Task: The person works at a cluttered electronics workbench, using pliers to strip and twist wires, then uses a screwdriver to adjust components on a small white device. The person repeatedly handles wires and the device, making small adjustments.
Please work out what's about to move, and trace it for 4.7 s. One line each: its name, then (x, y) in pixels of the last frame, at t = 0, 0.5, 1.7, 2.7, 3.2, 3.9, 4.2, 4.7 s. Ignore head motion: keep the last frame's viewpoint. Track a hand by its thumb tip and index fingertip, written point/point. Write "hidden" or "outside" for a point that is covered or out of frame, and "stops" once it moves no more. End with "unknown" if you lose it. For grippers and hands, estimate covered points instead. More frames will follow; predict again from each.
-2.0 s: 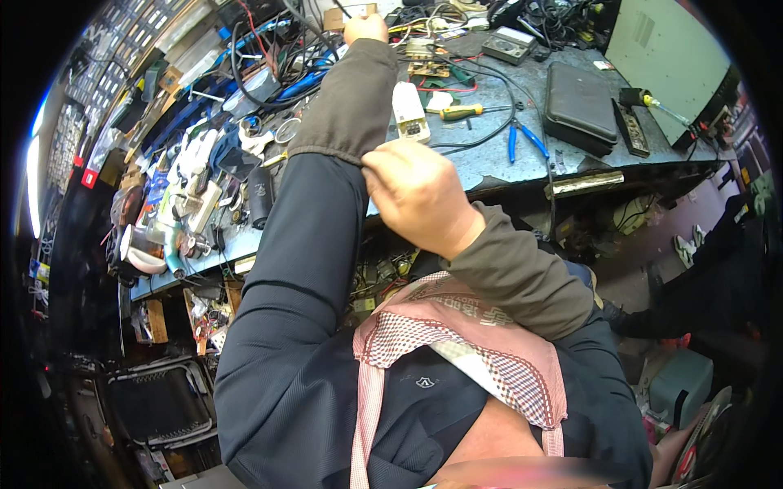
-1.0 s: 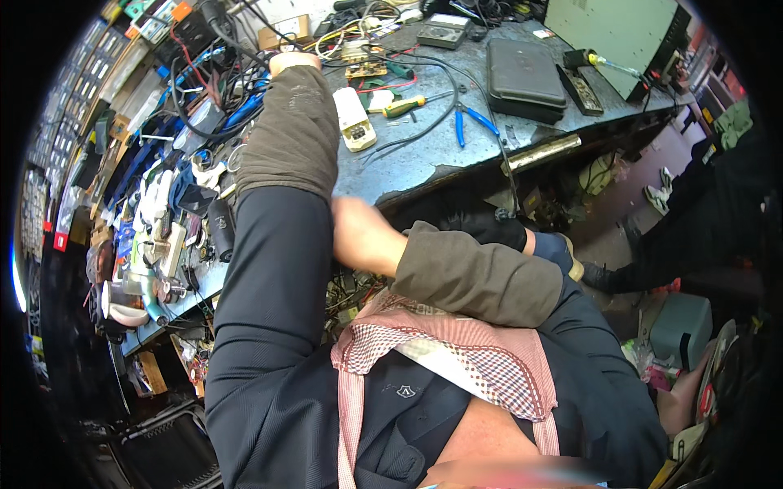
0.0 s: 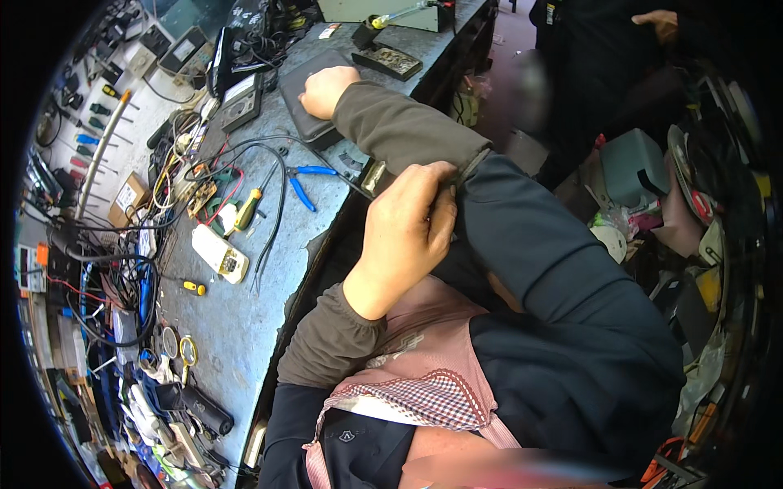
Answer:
left hand: (448, 197)/(454, 175) (444, 167)/(445, 138) (454, 215)/(468, 166) (445, 234)/(426, 239) (442, 221)/(452, 211) (476, 225)/(476, 189) (481, 215)/(472, 200) (476, 279)/(492, 249)
right hand: (299, 99)/(313, 92) (304, 98)/(314, 96) (307, 109)/(326, 97) (300, 92)/(319, 95) (303, 96)/(314, 89) (308, 91)/(320, 82) (313, 86)/(324, 79) (303, 92)/(311, 89)

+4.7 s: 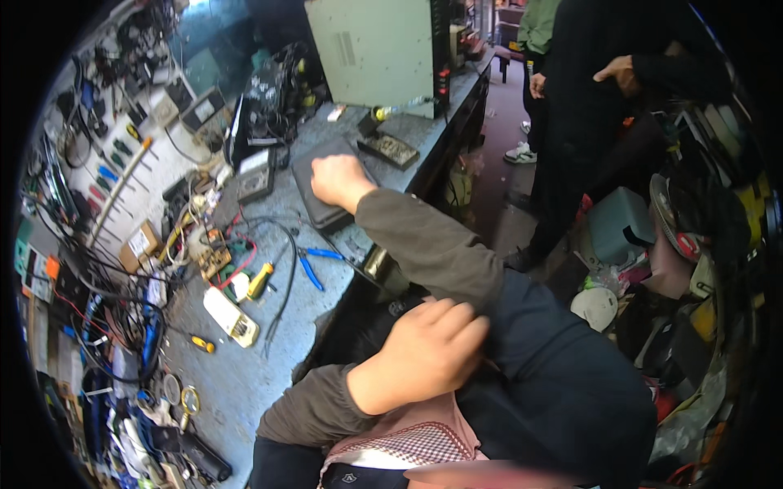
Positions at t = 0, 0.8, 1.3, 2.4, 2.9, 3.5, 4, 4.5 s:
left hand: (465, 354)/(477, 329) (197, 317)/(197, 312) (213, 319)/(214, 313) (197, 327)/(196, 320) (220, 322)/(221, 318) stops
right hand: (313, 176)/(320, 173) (326, 169)/(339, 161) (327, 172)/(341, 163) (315, 183)/(322, 177) stops

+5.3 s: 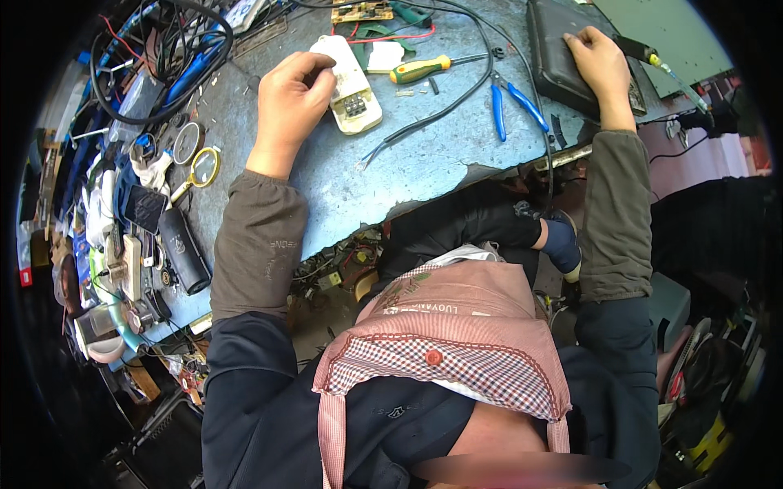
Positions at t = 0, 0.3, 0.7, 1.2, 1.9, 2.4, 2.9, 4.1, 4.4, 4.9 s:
small white device with terminal block: (347, 86) (347, 86) (348, 93) (339, 96) (337, 100) (344, 90) (350, 92) (360, 89) (374, 90) (371, 90)
black cable with stripped wire ends: (477, 88) (477, 88) (477, 88) (477, 88) (482, 80) (495, 61) (495, 65) (497, 64) (499, 68) (483, 87)
left hand: (328, 71)/(330, 63) (305, 90)/(337, 47) (322, 104)/(363, 67) (326, 109)/(347, 71) (330, 109)/(346, 70) (342, 102)/(338, 72) (350, 102)/(345, 74) (361, 104)/(353, 74) (377, 110)/(359, 81) (367, 106)/(346, 86)
right hand: (566, 34)/(578, 40) (567, 34)/(579, 39) (568, 34)/(583, 41) (577, 32)/(590, 39) (398, 143)/(397, 130) (409, 95)/(417, 100) (404, 97)/(415, 98) (410, 92)/(408, 76) (415, 94)/(415, 82) (401, 97)/(404, 90)

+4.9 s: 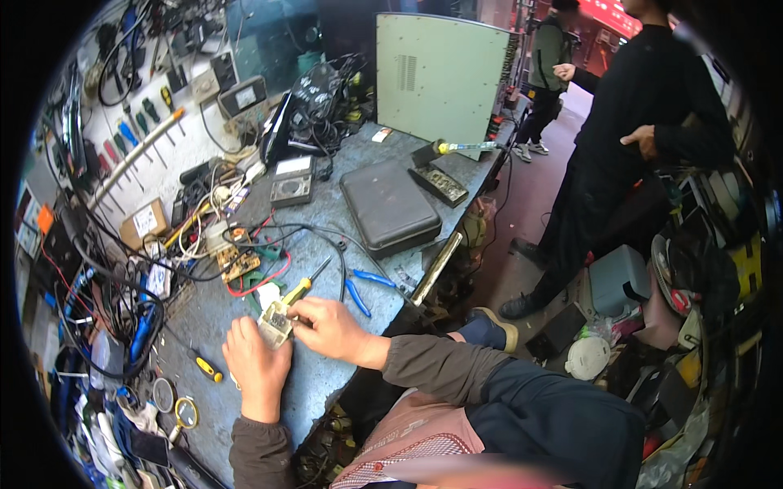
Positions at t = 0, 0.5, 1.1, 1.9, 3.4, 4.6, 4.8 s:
black cable with stripped wire ends: (343, 281) (340, 282) (345, 265) stops
left hand: (277, 338)/(256, 332) (274, 339)/(253, 334) (287, 338)/(266, 328) (290, 338)/(267, 323) (280, 341)/(267, 316) (279, 354)/(273, 316) (280, 353)/(273, 317)

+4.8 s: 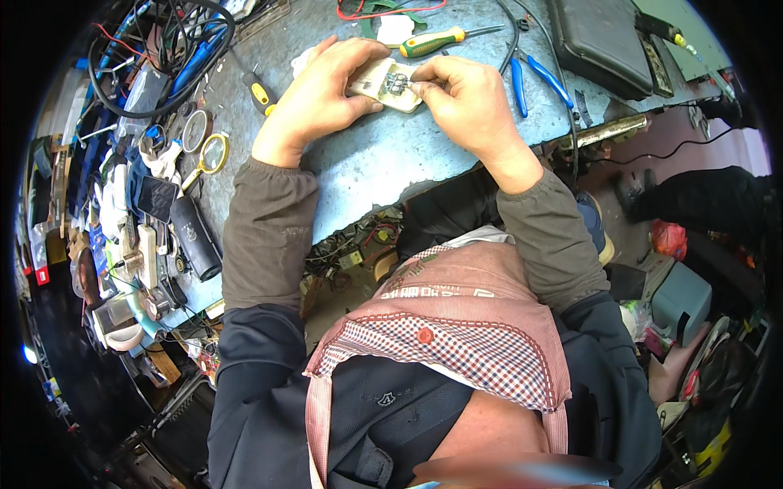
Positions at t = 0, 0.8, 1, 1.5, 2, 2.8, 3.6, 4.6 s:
small white device with terminal block: (369, 78) (370, 80) (373, 80) (373, 80) (372, 80) (345, 53) stops
black cable with stripped wire ends: (513, 46) (513, 40) (513, 40) (513, 37) (513, 37) (504, 38) (496, 38) (487, 36)
left hand: (373, 102)/(388, 54) (379, 103)/(390, 53) (379, 103)/(390, 54) (379, 101)/(390, 55) (370, 99)/(391, 54) (392, 48)/(411, 49) (420, 73)/(421, 72) (357, 52)/(375, 49)
right hand: (416, 83)/(417, 76) (437, 96)/(430, 75) (435, 94)/(432, 83) (432, 93)/(428, 85) (437, 93)/(433, 87) (424, 88)/(423, 74) (433, 72)/(432, 64) (411, 85)/(421, 46)

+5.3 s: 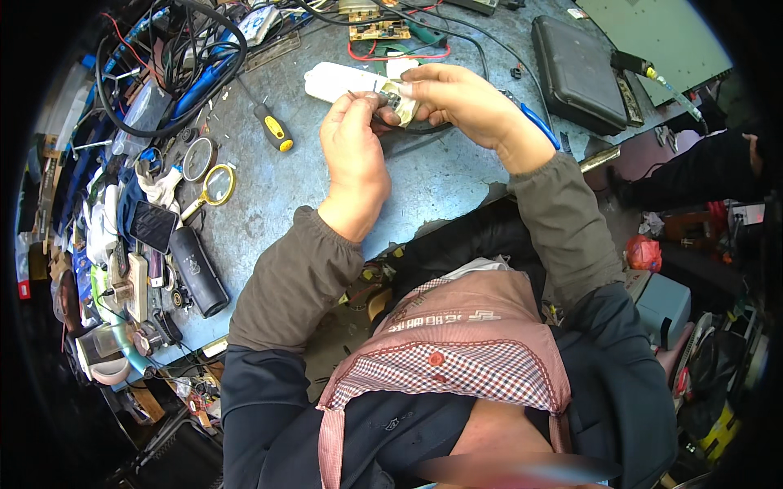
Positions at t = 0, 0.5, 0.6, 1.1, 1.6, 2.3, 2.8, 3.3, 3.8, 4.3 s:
small white device with terminal block: (357, 88) (428, 73) (459, 96) (457, 128) (450, 128) (443, 121) (460, 125) (459, 124) stops
black cable with stripped wire ends: (431, 132) (375, 92) (380, 88) (449, 102) (407, 112) (393, 107) (404, 102) (402, 102) (403, 100) (424, 100)
left hand: (367, 95)/(381, 98) (278, 57)/(297, 55) (255, 59)/(268, 52) (435, 138)/(439, 126) (414, 181)/(418, 173) (387, 153)/(383, 154) (407, 158)/(406, 151) (405, 157)/(404, 151) (407, 157)/(403, 153) (403, 147)/(405, 140)
right hand: (399, 96)/(396, 87) (467, 104)/(451, 107) (483, 138)/(467, 138) (457, 186)/(457, 169) (468, 160)/(434, 125) (445, 147)/(447, 102) (463, 149)/(462, 103) (465, 146)/(464, 103) (465, 148)/(465, 102) (456, 146)/(464, 100)

